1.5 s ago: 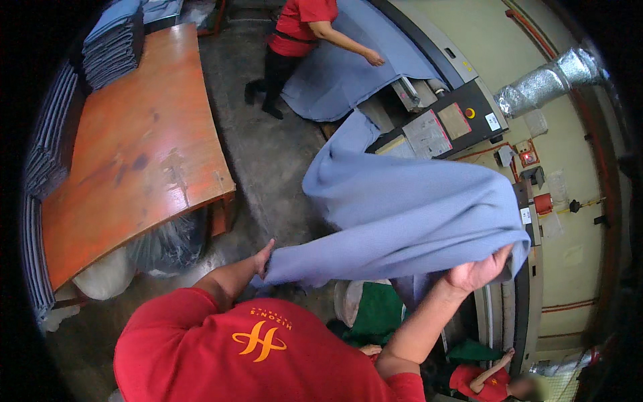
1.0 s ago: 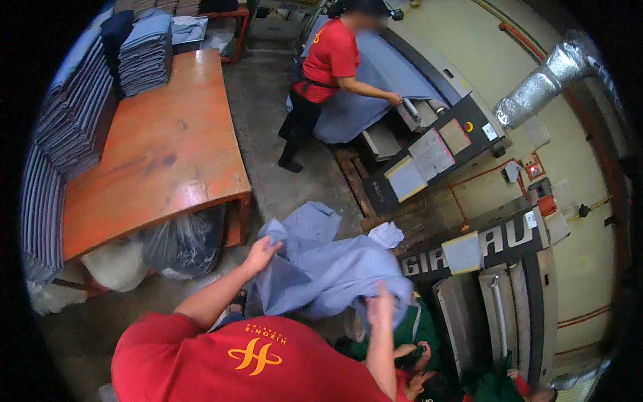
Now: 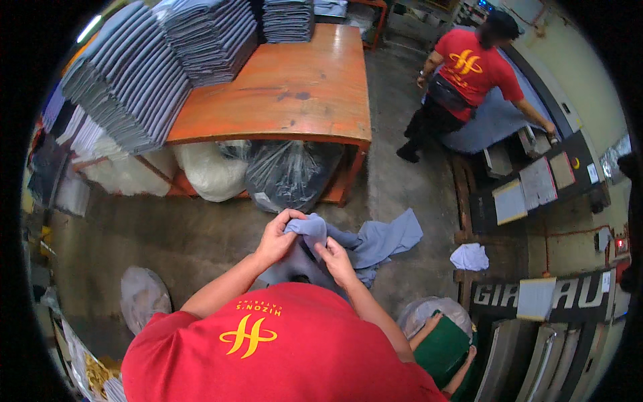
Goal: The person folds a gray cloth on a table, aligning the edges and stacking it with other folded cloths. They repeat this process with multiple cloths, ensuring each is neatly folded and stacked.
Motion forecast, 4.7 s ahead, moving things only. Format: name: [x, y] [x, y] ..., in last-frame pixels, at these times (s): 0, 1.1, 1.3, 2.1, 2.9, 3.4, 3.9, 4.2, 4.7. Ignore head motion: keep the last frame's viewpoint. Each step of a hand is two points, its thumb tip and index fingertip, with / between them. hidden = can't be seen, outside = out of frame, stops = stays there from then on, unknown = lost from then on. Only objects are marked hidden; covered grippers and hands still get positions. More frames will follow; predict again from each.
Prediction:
large gray-blue cloth: [327, 249] [250, 207] [233, 175] [187, 244] [188, 252] [172, 232] [164, 229] [189, 194] [216, 254]
left hand: [293, 233]/[303, 218] [251, 257]/[254, 255] [255, 254]/[258, 250] [155, 195]/[145, 163] [134, 208]/[131, 191] [85, 168]/[95, 160] unknown
right hand: [317, 248]/[315, 242] [166, 70]/[184, 63] unknown

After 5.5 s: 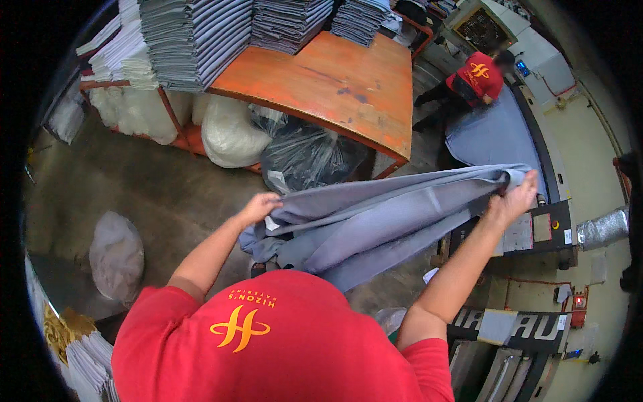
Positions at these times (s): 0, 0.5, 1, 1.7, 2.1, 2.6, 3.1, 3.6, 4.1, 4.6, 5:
large gray-blue cloth: [377, 221] [302, 230] [316, 223] [326, 250] [346, 239] [353, 152] [315, 135] [290, 171] [331, 131] [381, 101] [380, 130]
left hand: [282, 207]/[281, 205] [333, 198]/[333, 189] [279, 190]/[280, 189] [344, 196]/[345, 204] [370, 185]/[370, 187] outside unknown
right hand: [535, 172]/[529, 169] [352, 200]/[350, 196] [368, 198]/[365, 199] [349, 209]/[351, 209] [356, 217]/[361, 219] [328, 247]/[332, 248] [374, 235]/[382, 227] [421, 119]/[408, 113] outside unknown

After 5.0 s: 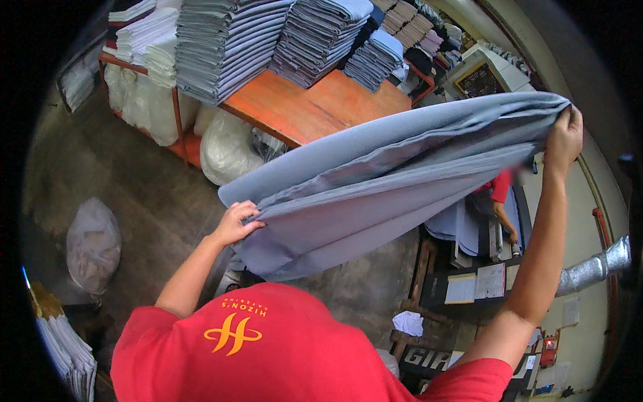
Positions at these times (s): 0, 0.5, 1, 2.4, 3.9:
large gray-blue cloth: [387, 186] [396, 214] [436, 257] [326, 203] [333, 262]
left hand: [261, 227]/[257, 216] [231, 216]/[244, 205] [251, 305]/[265, 297] [204, 3]/outside [385, 216]/[394, 213]
right hand: [563, 107]/[564, 100] [561, 140]/[559, 125] [551, 185]/[549, 169] [456, 247]/[451, 243] [364, 246]/[373, 229]

